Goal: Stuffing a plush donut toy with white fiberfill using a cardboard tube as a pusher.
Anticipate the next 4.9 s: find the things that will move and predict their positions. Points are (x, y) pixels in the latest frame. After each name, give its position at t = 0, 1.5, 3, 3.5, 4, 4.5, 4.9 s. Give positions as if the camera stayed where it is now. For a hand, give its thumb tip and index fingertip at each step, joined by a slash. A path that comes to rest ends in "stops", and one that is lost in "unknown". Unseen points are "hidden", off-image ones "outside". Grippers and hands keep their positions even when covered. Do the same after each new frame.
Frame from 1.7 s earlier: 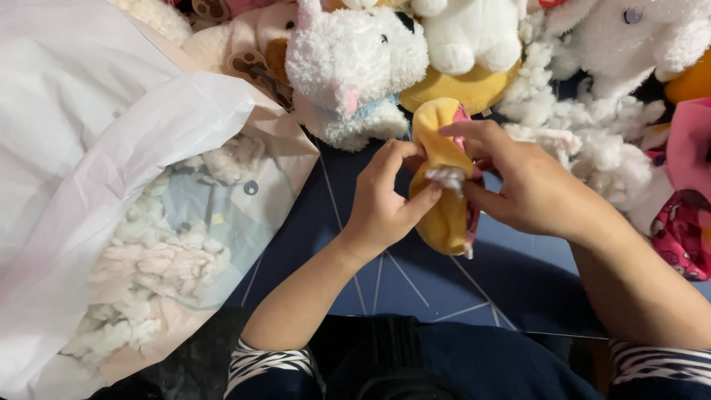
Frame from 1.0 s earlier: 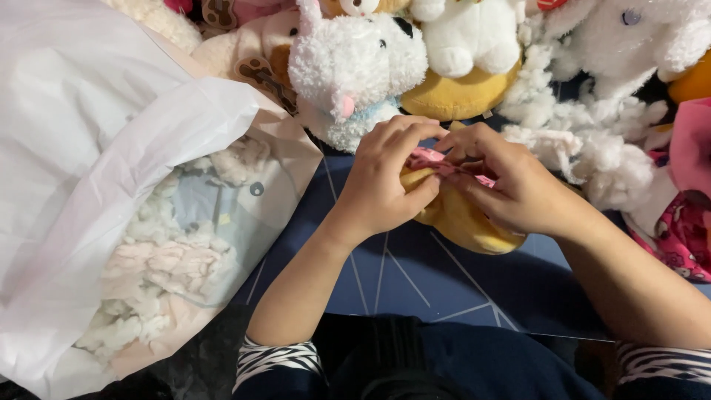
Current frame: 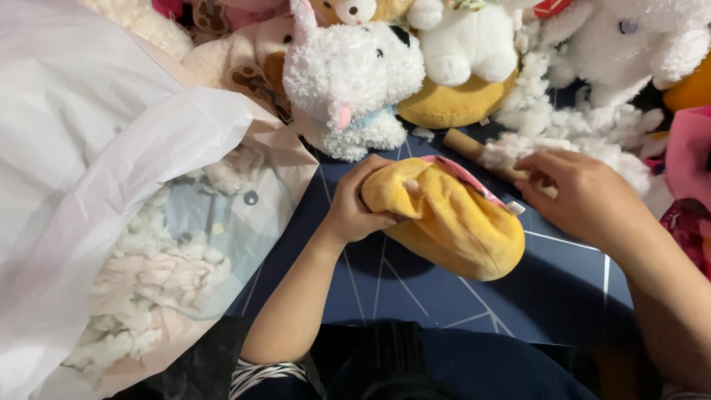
yellow plush donut with pink icing: (447, 217) (439, 223) (444, 229) (442, 226) (442, 230) (440, 225) (449, 240)
brown cardboard tube: (502, 164) (525, 187) (493, 196) (590, 179) (546, 203) (519, 200) (505, 201)
left hand: (410, 218)/(402, 172) (407, 211)/(406, 175) (431, 182)/(439, 170) (417, 184)/(424, 168) (417, 182)/(427, 172) (412, 168)/(421, 167) (453, 174)/(457, 175)
right hand: (522, 187)/(522, 171) (578, 194)/(559, 165) (514, 215)/(490, 179) (643, 196)/(637, 168) (585, 213)/(575, 186) (555, 220)/(549, 187) (536, 219)/(509, 187)

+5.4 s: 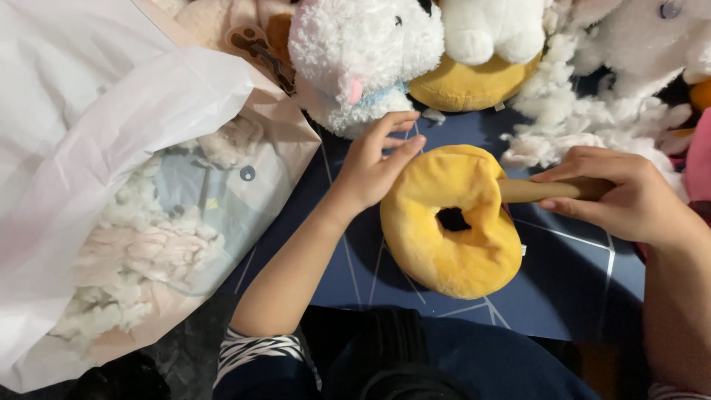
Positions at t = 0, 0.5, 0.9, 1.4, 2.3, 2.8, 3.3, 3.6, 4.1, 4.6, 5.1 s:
yellow plush donut with pink icing: (451, 221) (442, 205) (443, 223) (427, 235) (431, 205) (434, 207) (430, 210) (430, 208) (432, 219) (445, 235) (416, 237)
brown cardboard tube: (524, 191) (530, 169) (510, 184) (474, 182) (523, 187) (503, 185) (501, 185) (512, 168) (499, 178) (502, 177) (482, 189)
left hand: (423, 144)/(426, 127) (415, 172)/(424, 141) (419, 164)/(437, 172) (418, 163)/(432, 172) (407, 171)/(408, 154) (410, 180)/(418, 140) (409, 177)/(415, 146) (406, 182)/(416, 134) (401, 156)/(424, 166) (434, 171)/(451, 174) (438, 163)/(447, 167)
right hand: (545, 213)/(533, 177) (553, 189)/(556, 157) (526, 205)/(515, 169) (491, 197)/(475, 172) (556, 201)/(550, 173) (532, 199)/(524, 173) (528, 200)/(524, 176) (542, 183)/(545, 157) (524, 196)/(522, 170) (520, 195)/(501, 164) (484, 212)/(477, 185)

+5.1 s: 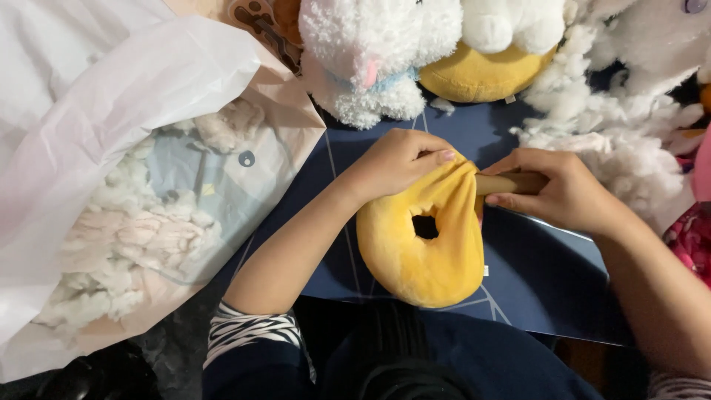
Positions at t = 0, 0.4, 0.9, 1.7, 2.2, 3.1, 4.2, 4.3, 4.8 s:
yellow plush donut with pink icing: (423, 230) (431, 200) (437, 197) (434, 209) (425, 214) (429, 213) (423, 260) (417, 260) (430, 209)
brown cardboard tube: (493, 183) (506, 176) (517, 175) (502, 187) (481, 161) (503, 189) (461, 200) (458, 205) (514, 183)
left hand: (450, 154)/(458, 159) (397, 149)/(389, 148) (410, 162)/(411, 139) (416, 172)/(426, 133) (416, 166)/(428, 141) (402, 153)/(425, 133) (428, 183)/(449, 191) (427, 183)/(447, 190) (411, 175)/(419, 139)
right hand: (494, 206)/(487, 178) (512, 197)/(522, 171) (537, 198)/(544, 171) (522, 186)/(511, 187) (502, 175)/(487, 152) (521, 209)/(520, 175) (478, 209)/(454, 191) (478, 219)/(452, 198) (524, 202)/(524, 169)

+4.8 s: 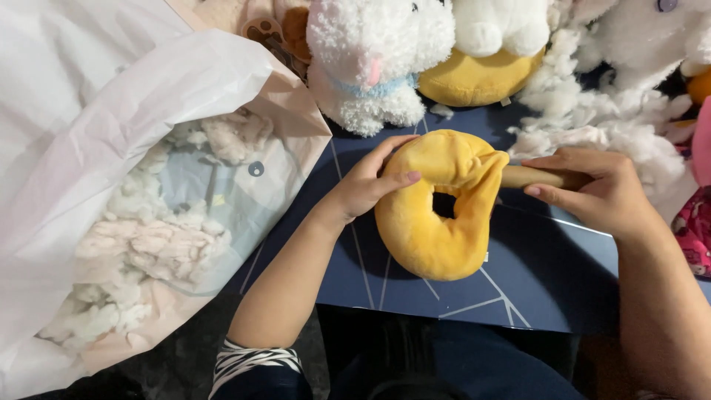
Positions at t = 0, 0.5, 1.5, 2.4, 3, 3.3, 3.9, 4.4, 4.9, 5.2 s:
yellow plush donut with pink icing: (438, 204) (443, 190) (444, 192) (449, 200) (431, 255) (438, 224) (440, 228) (446, 218) (446, 219) (438, 238)
brown cardboard tube: (518, 177) (529, 165) (524, 164) (507, 168) (490, 217) (528, 176) (559, 178) (555, 163) (537, 176) (492, 194)
left hand: (417, 170)/(422, 140) (420, 167)/(409, 123) (405, 158)/(400, 134) (405, 147)/(419, 131) (424, 169)/(439, 182) (406, 152)/(424, 161) (409, 149)/(422, 162) (428, 195)/(429, 160) (425, 195)/(429, 160) (432, 192)/(428, 179)
right hand: (529, 195)/(526, 163) (553, 182)/(558, 155) (550, 186)/(559, 158) (527, 189)/(537, 163) (500, 233)/(490, 199) (568, 182)/(570, 158) (605, 163)/(600, 161) (601, 156)/(603, 151) (578, 164)/(579, 158) (522, 188)/(521, 178)

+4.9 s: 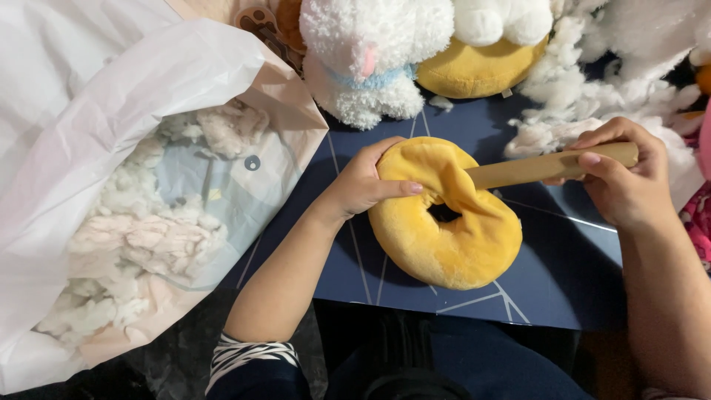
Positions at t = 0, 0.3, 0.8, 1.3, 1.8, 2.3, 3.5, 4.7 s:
yellow plush donut with pink icing: (443, 213) (434, 232) (435, 223) (436, 227) (436, 204) (451, 203) (453, 205) (415, 198)
brown cardboard tube: (538, 169) (491, 187) (555, 174) (493, 186) (512, 157) (516, 155) (520, 159) (509, 143)
left hand: (421, 189)/(426, 153) (428, 185)/(425, 172) (418, 177)/(422, 162) (424, 174)/(424, 170) (385, 138)/(392, 134) (408, 146)/(427, 142) (422, 173)/(411, 153) (372, 154)/(375, 145)
right hand: (580, 156)/(581, 150) (522, 181)/(521, 171) (596, 159)/(601, 158) (512, 187)/(509, 175) (557, 148)/(549, 148) (558, 145)/(552, 148) (549, 156)/(546, 153) (546, 163)/(541, 150)

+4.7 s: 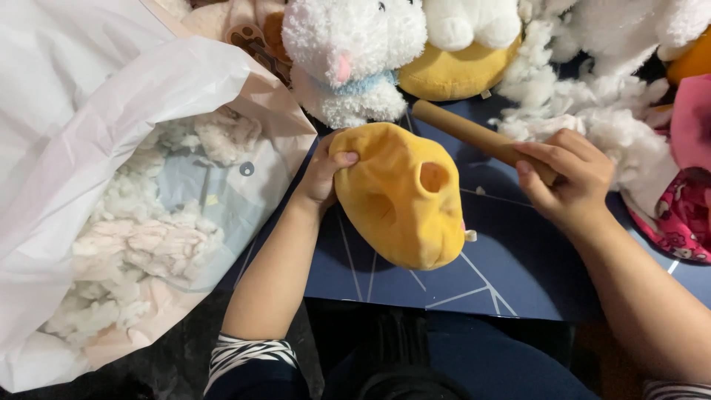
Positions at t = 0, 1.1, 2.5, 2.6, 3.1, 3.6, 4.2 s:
yellow plush donut with pink icing: (400, 196) (388, 206) (399, 197) (401, 199) (400, 210) (402, 194) (408, 191)
brown cardboard tube: (485, 140) (465, 142) (530, 127) (518, 133) (446, 190) (618, 95) (475, 164)
left hand: (357, 155)/(361, 147) (339, 158)/(347, 155) (364, 162)/(373, 144) (366, 163)/(375, 141) (379, 156)/(382, 143) (364, 156)/(369, 141) (371, 144)/(376, 135)
right hand: (520, 157)/(516, 145) (496, 171)/(498, 144) (557, 101)/(562, 90) (522, 101)/(531, 93) (434, 182)/(439, 171) outside/(685, 92) (509, 189)/(511, 169)

